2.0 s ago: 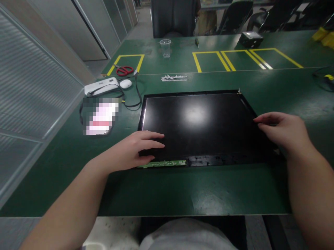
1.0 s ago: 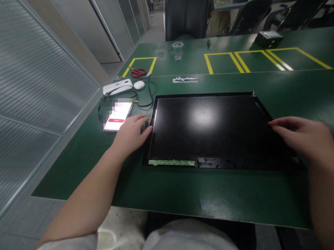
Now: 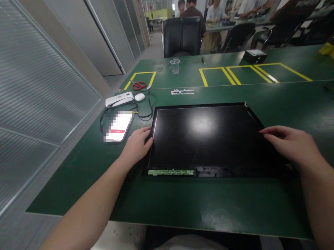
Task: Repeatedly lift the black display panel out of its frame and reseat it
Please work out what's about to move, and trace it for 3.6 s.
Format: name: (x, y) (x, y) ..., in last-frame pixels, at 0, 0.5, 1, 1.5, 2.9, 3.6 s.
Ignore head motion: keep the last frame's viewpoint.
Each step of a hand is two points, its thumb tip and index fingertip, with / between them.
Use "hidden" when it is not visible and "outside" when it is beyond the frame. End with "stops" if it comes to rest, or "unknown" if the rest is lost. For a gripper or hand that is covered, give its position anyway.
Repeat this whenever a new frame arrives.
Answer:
black display panel: (206, 135) (203, 132) (202, 133) (200, 133) (199, 132) (198, 130)
left hand: (153, 137)/(156, 133) (151, 132)/(154, 124) (150, 133)/(151, 123) (158, 135)/(150, 122) (154, 136)/(155, 122) (157, 135)/(156, 119)

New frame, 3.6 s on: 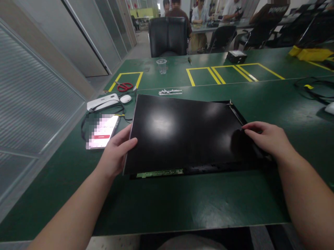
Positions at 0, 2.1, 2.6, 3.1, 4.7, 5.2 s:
black display panel: (186, 131) hidden hidden (287, 110) (218, 124) (180, 128)
left hand: (142, 139)/(142, 122) (147, 137)/(148, 135) (148, 136)/(154, 145) (152, 143)/(157, 150) (128, 126)/(141, 125) (110, 125)/(116, 112)

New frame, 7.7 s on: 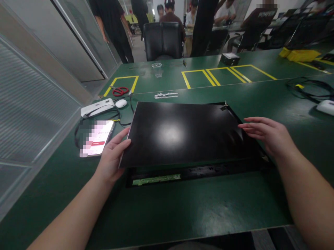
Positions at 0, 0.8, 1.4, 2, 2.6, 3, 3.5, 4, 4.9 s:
left hand: (136, 140)/(133, 128) (139, 143)/(134, 132) (140, 145)/(134, 134) (140, 145)/(134, 134) (141, 146)/(135, 135) (141, 146)/(135, 135) (141, 146)/(135, 135) (142, 146)/(135, 135) (142, 142)/(137, 130)
right hand: (247, 125)/(245, 121) (237, 130)/(236, 128) (237, 131)/(235, 129) (237, 131)/(235, 130) (236, 132)/(235, 130) (237, 132)/(235, 130) (237, 132)/(235, 130) (237, 132)/(235, 130) (234, 130)/(234, 128)

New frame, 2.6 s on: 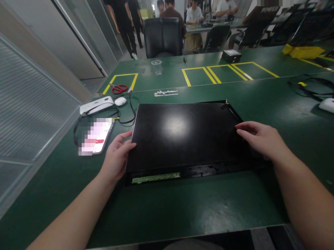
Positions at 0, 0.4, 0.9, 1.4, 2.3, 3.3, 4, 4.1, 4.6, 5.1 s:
left hand: (140, 144)/(134, 133) (140, 144)/(134, 133) (140, 144)/(134, 133) (141, 144)/(135, 133) (141, 140)/(137, 128) (143, 143)/(139, 134) (144, 145)/(141, 137) stops

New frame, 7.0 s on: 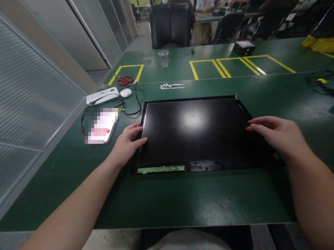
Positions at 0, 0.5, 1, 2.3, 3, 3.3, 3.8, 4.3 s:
left hand: (148, 139)/(146, 130) (148, 138)/(146, 131) (148, 138)/(147, 130) (147, 138)/(146, 130) (147, 138)/(146, 130) (147, 138)/(146, 130) (156, 152)/(157, 134) (159, 184)/(173, 154)

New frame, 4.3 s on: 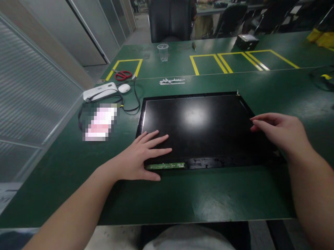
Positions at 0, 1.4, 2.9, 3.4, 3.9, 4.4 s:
left hand: (159, 181)/(173, 151) (160, 176)/(172, 151) (147, 135)/(153, 128) (135, 123)/(144, 127) (145, 134)/(141, 125) (144, 135)/(143, 126)
right hand: (253, 122)/(250, 122) (254, 123)/(250, 122) (253, 122)/(249, 121) (256, 121)/(253, 115) (252, 125)/(249, 122) (251, 126)/(248, 122)

